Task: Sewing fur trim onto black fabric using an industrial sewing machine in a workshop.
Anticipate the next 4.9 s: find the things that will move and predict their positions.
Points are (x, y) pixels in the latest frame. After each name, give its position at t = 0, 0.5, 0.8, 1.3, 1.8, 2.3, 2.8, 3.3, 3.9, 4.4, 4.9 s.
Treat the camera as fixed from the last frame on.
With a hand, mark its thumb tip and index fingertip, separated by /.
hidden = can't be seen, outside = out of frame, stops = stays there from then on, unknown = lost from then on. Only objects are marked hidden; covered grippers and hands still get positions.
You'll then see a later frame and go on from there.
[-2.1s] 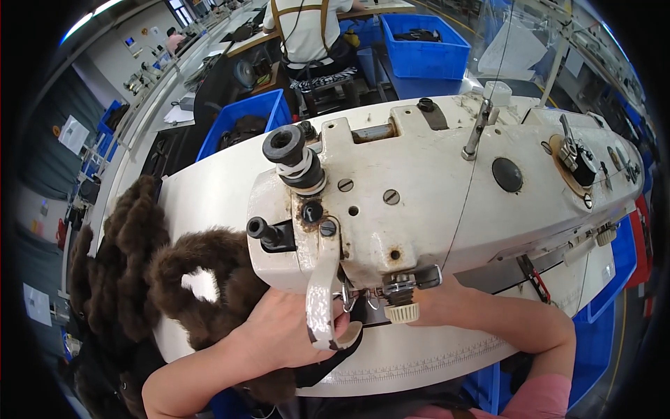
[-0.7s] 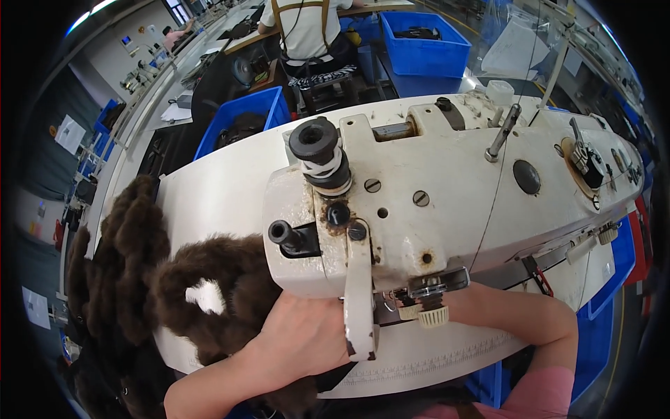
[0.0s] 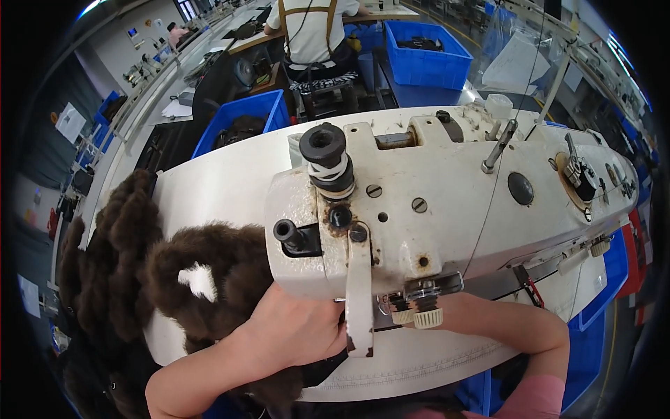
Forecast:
brown fur bag with black fabric lining: (232, 301) (239, 298) (247, 296) (247, 321) (246, 293) (252, 291) (230, 310) (229, 324) (252, 350) (236, 366) (232, 342)
left hand: (360, 313)/(352, 294) (352, 308)/(341, 300) (352, 300)/(340, 291) (321, 382)/(301, 385) (330, 372)/(311, 380) unknown
right hand: (395, 299)/(394, 295) (390, 301)/(399, 301) (392, 298)/(387, 295) (337, 332)/(325, 324) (319, 295)/(322, 272) (313, 310)/(309, 307) (292, 322)/(294, 325) (287, 361)/(271, 330) (348, 288)/(333, 311) (318, 406)/(318, 398) (303, 416)/(291, 418)

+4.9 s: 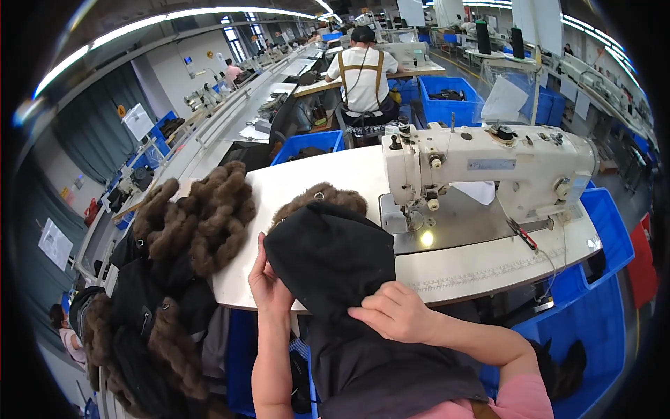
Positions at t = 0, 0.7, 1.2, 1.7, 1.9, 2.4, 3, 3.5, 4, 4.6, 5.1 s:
brown fur bag with black fabric lining: (327, 249) (330, 240) (324, 257) (321, 269) (331, 258) (339, 260) (330, 250) (321, 250) (313, 232) (300, 234) (299, 236)
left hand: (263, 247)/(267, 230) (351, 252)/(356, 224) (324, 270)/(327, 250) (314, 270)/(319, 262) (329, 258)/(332, 249) (340, 262)/(353, 245) outside (262, 411)/(247, 416) (294, 284)/(288, 269) (322, 257)/(311, 237) unknown
right hand: (367, 320)/(360, 311) (381, 266)/(383, 243) (373, 277)/(376, 272) (363, 302)/(370, 300) (355, 298)/(362, 294) (355, 270)/(360, 253) (353, 243)/(358, 233) (350, 236)/(356, 231) (332, 231)/(336, 224) (336, 256)/(337, 245) (332, 257)/(338, 245)

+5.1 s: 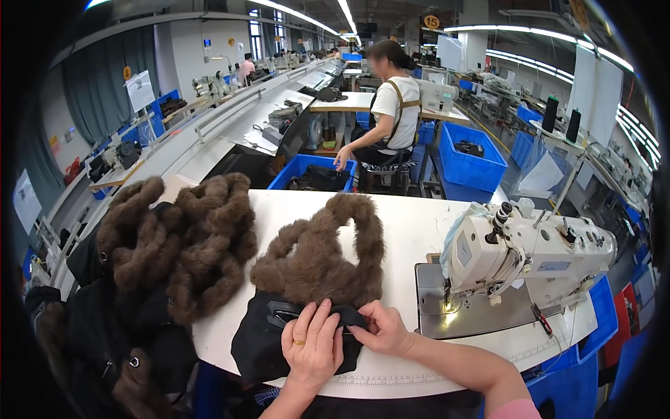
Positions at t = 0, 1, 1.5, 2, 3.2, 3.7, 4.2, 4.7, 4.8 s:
brown fur bag with black fabric lining: (312, 296) (308, 300) (320, 312) (328, 330) (315, 321) (313, 324) (313, 328) (303, 326) (296, 325)
right hand: (350, 327)/(361, 316) (349, 332)/(352, 319) (333, 355)/(328, 342) (337, 371)/(334, 361) (319, 366)/(317, 345) (319, 360)/(310, 350) (310, 370)/(298, 356) (299, 368)/(293, 345) (295, 368)/(291, 348)

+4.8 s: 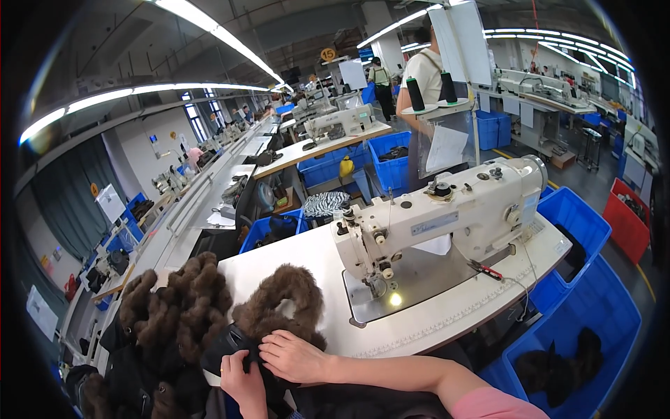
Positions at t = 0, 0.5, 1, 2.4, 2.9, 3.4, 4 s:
brown fur bag with black fabric lining: (262, 338) (261, 333) (275, 321) (297, 335) (308, 332) (306, 334) (312, 329)
left hand: (245, 367)/(240, 353) (244, 379)/(239, 357) (250, 367)/(250, 350) (316, 357)/(324, 345) (309, 334)/(307, 327) (324, 320)/(323, 309) (308, 339)/(309, 336)
right hand: (271, 370)/(263, 356) (267, 358)/(267, 329) (282, 336)/(281, 316) (322, 354)/(317, 346) (336, 345)/(325, 335) (330, 342)/(335, 341) (340, 329)/(345, 332)

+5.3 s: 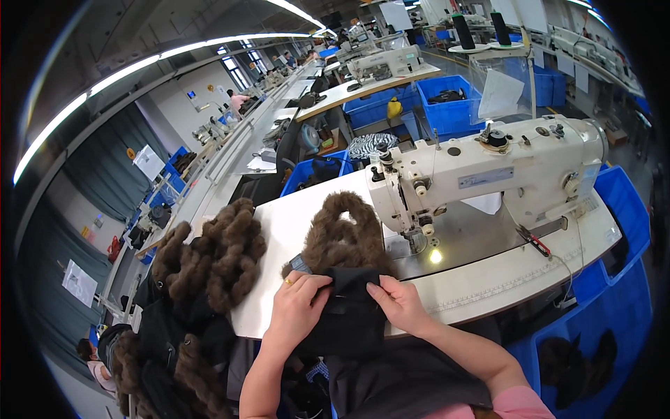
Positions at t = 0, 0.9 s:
left hand: (328, 290)/(328, 280) (351, 280)/(351, 274)
right hand: (369, 291)/(369, 286) (375, 279)/(368, 261)

